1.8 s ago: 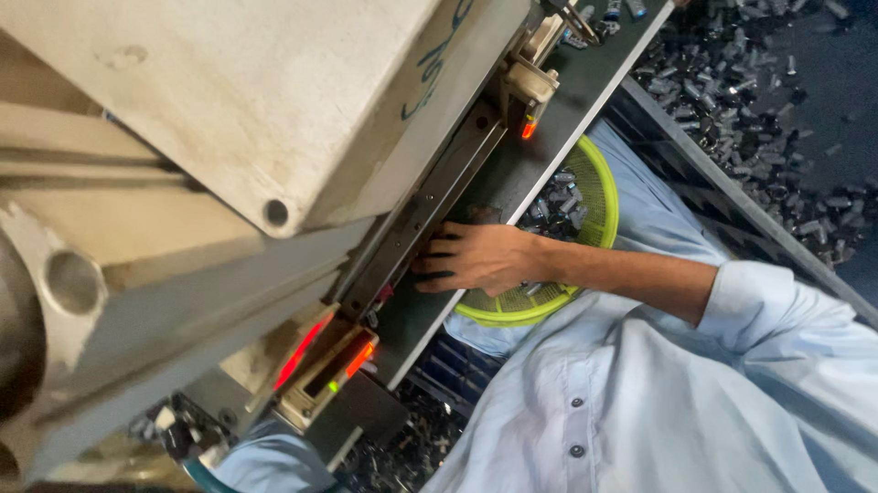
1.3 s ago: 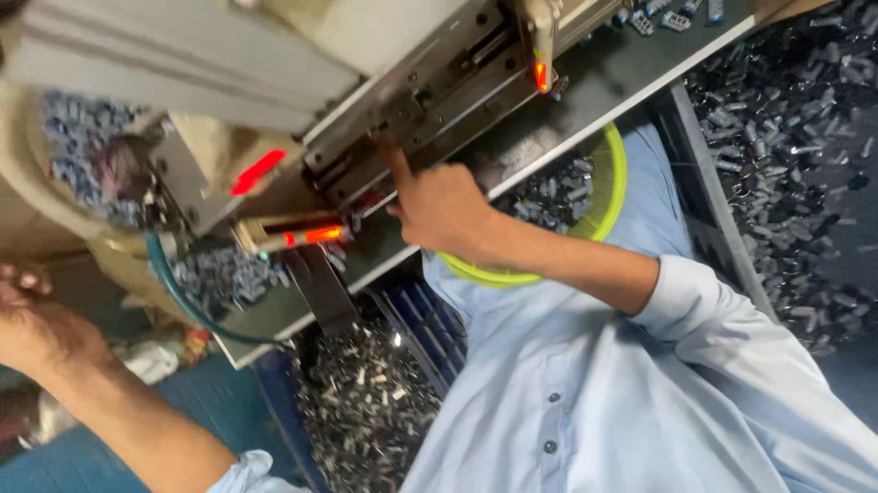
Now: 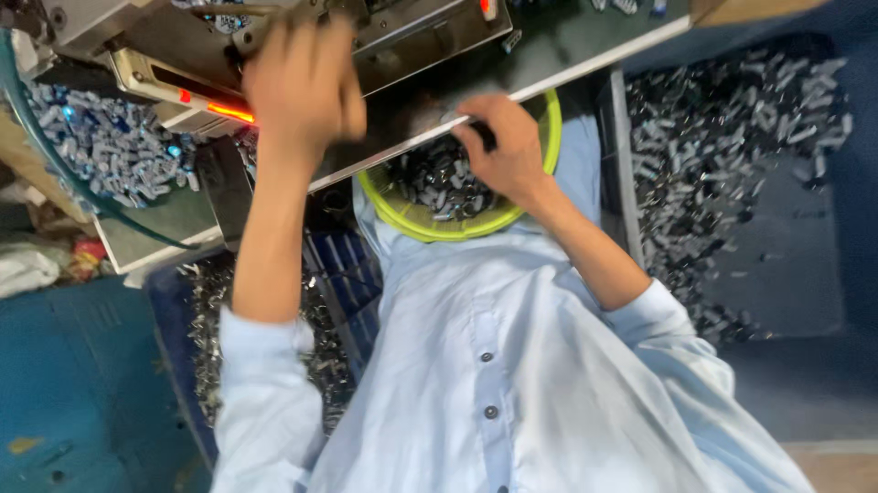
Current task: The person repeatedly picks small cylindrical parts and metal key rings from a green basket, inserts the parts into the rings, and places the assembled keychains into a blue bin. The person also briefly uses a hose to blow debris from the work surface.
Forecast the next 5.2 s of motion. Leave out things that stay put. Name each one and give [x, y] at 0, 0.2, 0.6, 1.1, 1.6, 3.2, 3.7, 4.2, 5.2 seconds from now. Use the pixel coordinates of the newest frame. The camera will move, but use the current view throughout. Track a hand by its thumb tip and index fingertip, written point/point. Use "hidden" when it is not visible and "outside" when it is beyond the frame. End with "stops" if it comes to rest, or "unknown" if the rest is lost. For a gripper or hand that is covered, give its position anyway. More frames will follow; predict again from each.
grey cylindrical part with blue cap: [458, 118] [507, 46] [527, 34] [529, 81] outside hidden outside outside [650, 108]
left hand: [332, 66]/[340, 51] outside outside outside outside outside outside outside outside
right hand: [459, 128]/[465, 109] [495, 52]/[510, 34] [515, 32]/[537, 11] [508, 70]/[529, 54] outside outside outside outside [656, 120]/[658, 97]

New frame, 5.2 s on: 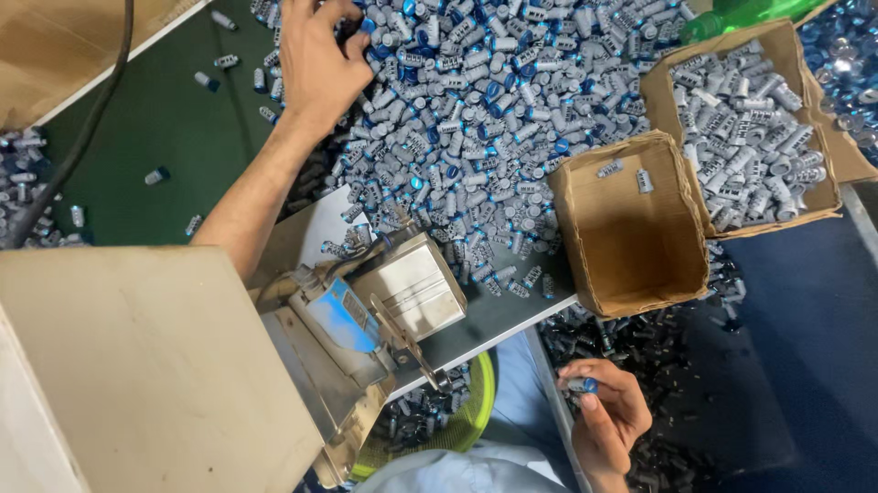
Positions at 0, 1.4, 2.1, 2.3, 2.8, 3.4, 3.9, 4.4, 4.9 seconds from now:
grey cylindrical part with blue cap: [580, 385] [584, 362] [552, 420] [510, 447] [447, 449] outside outside outside outside
heap of grey and blue cylindrical parts: [391, 96] [368, 125] hidden hidden hidden hidden hidden hidden hidden
left hand: [355, 41]/[350, 15] [343, 72]/[344, 67] [149, 193]/[170, 182] [201, 240]/[220, 232] outside outside outside outside outside
right hand: [588, 400]/[586, 372] [584, 356]/[587, 343] [548, 422]/[550, 401] [504, 454]/[507, 424] [442, 453]/[440, 434] outside outside outside outside

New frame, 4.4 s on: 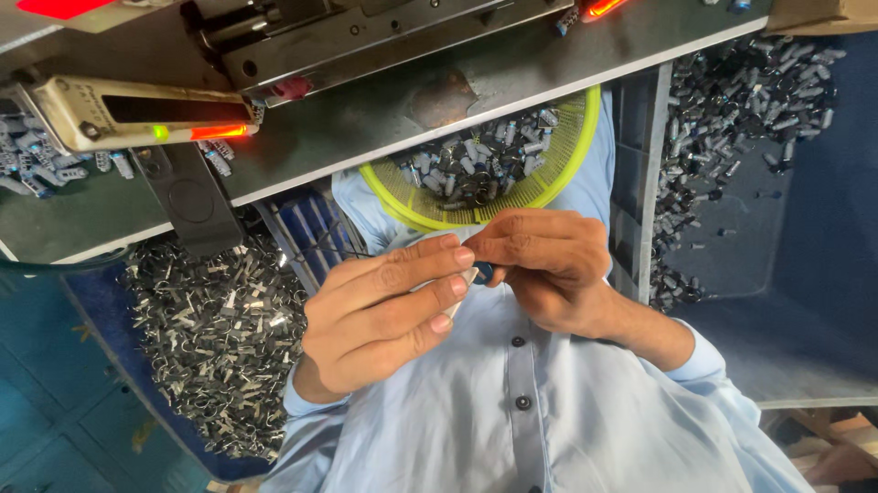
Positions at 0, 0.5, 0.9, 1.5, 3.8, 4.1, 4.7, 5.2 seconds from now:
left hand: [459, 315]/[439, 309] [460, 301]/[442, 308] [435, 316]/[423, 303] [446, 312]/[432, 301] outside [97, 64]/[77, 61] [346, 186]/[324, 183] [431, 189]/[422, 170]
right hand: [514, 263]/[469, 245] [491, 259]/[470, 245] [496, 254]/[466, 240] [504, 244]/[473, 235] unknown

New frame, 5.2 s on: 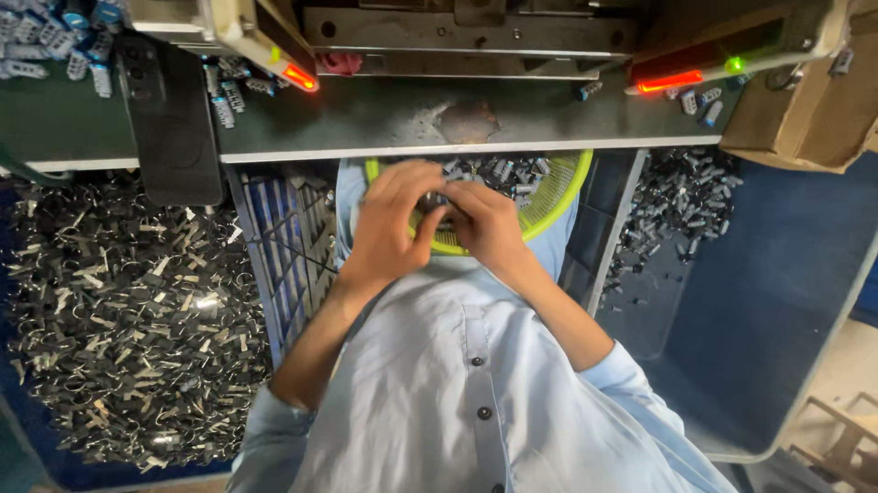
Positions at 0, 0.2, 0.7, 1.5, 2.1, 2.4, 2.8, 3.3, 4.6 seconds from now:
grey cylindrical part with blue cap: [444, 201] [469, 212] [478, 210] [490, 8] hidden hidden hidden hidden hidden
grey cylindrical part with blue cap: hidden hidden hidden [401, 211] [440, 216] [452, 201] [491, 155] hidden hidden
black metal clip: hidden hidden hidden [388, 218] [404, 219] [413, 214] hidden hidden hidden
left hand: [434, 209]/[432, 190] [459, 213]/[454, 197] [465, 219]/[458, 205] [385, 225]/[379, 221] [422, 218]/[413, 203] [430, 217]/[428, 205] [318, 266]/[316, 252] [455, 196]/[459, 177] [451, 233]/[467, 215]
right hand: [446, 204]/[445, 190] [476, 217]/[468, 203] [482, 213]/[502, 202] outside [461, 209]/[445, 192] [458, 204]/[476, 193] [484, 157]/[514, 147] [493, 17]/outside [474, 217]/[493, 201]

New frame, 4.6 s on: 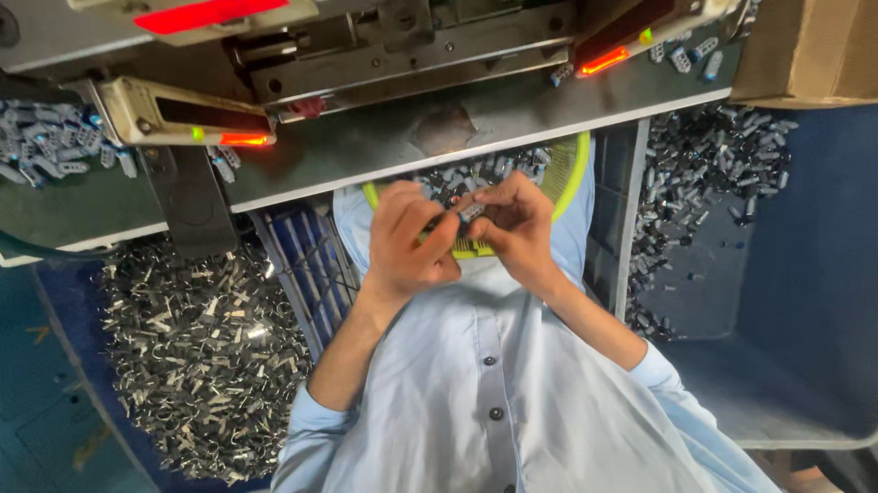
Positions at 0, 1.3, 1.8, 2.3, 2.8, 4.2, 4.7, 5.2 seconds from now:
grey cylindrical part with blue cap: hidden [440, 216] [476, 196] [459, 70] hidden hidden hidden hidden
grey cylindrical part with blue cap: hidden hidden hidden hidden hidden [489, 212] [498, 182] hidden
left hand: [443, 240]/[451, 220] [427, 229]/[409, 208] [444, 232]/[451, 208] [425, 260]/[431, 247] [443, 195]/[444, 188] [463, 240]/[472, 221] [409, 288]/[413, 284] [390, 229]/[379, 207]
right hand: [470, 218]/[486, 199] [456, 211]/[448, 201] [477, 203]/[489, 185] [470, 69]/[488, 44] unknown

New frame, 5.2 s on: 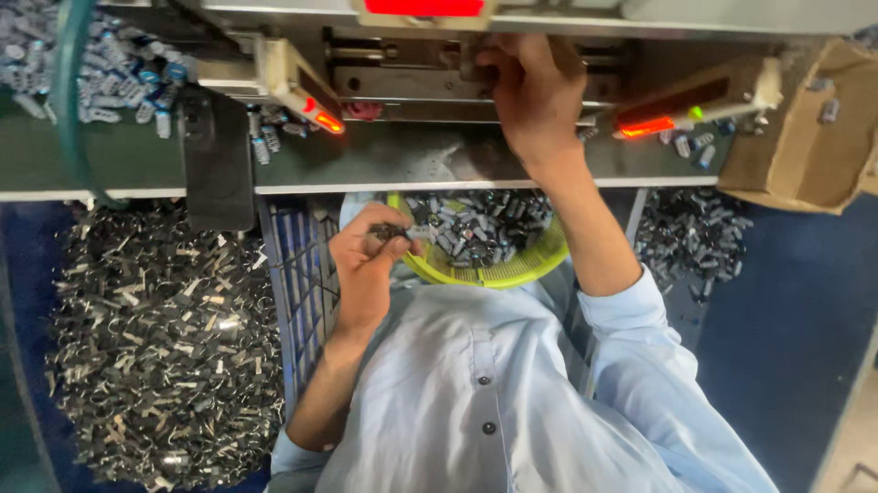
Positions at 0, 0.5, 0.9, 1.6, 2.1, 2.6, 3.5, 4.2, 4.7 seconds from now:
grey cylindrical part with blue cap: [418, 233] [426, 216] [465, 231] [529, 212] [468, 56] [475, 69] hidden hidden hidden
grey cylindrical part with blue cap: hidden hidden hidden hidden hidden [440, 242] [484, 220] [490, 68] hidden
black metal clip: [387, 231] [385, 226] [430, 234] hidden hidden hidden hidden hidden hidden
left hand: [404, 242]/[400, 219] [413, 229]/[408, 215] [447, 237]/[445, 226] [447, 266]/[443, 263] [439, 221]/[440, 219] [443, 245]/[453, 236] [453, 255]/[444, 239] [418, 148]/[397, 176] [414, 156]/[394, 171]
right hand: [512, 52]/[506, 42] [469, 188]/[474, 169] [473, 232]/[488, 221] [526, 215]/[547, 206] [496, 64]/[493, 50] [489, 66]/[486, 57] [484, 224]/[504, 217] [511, 50]/[506, 51] [511, 94]/[494, 82]

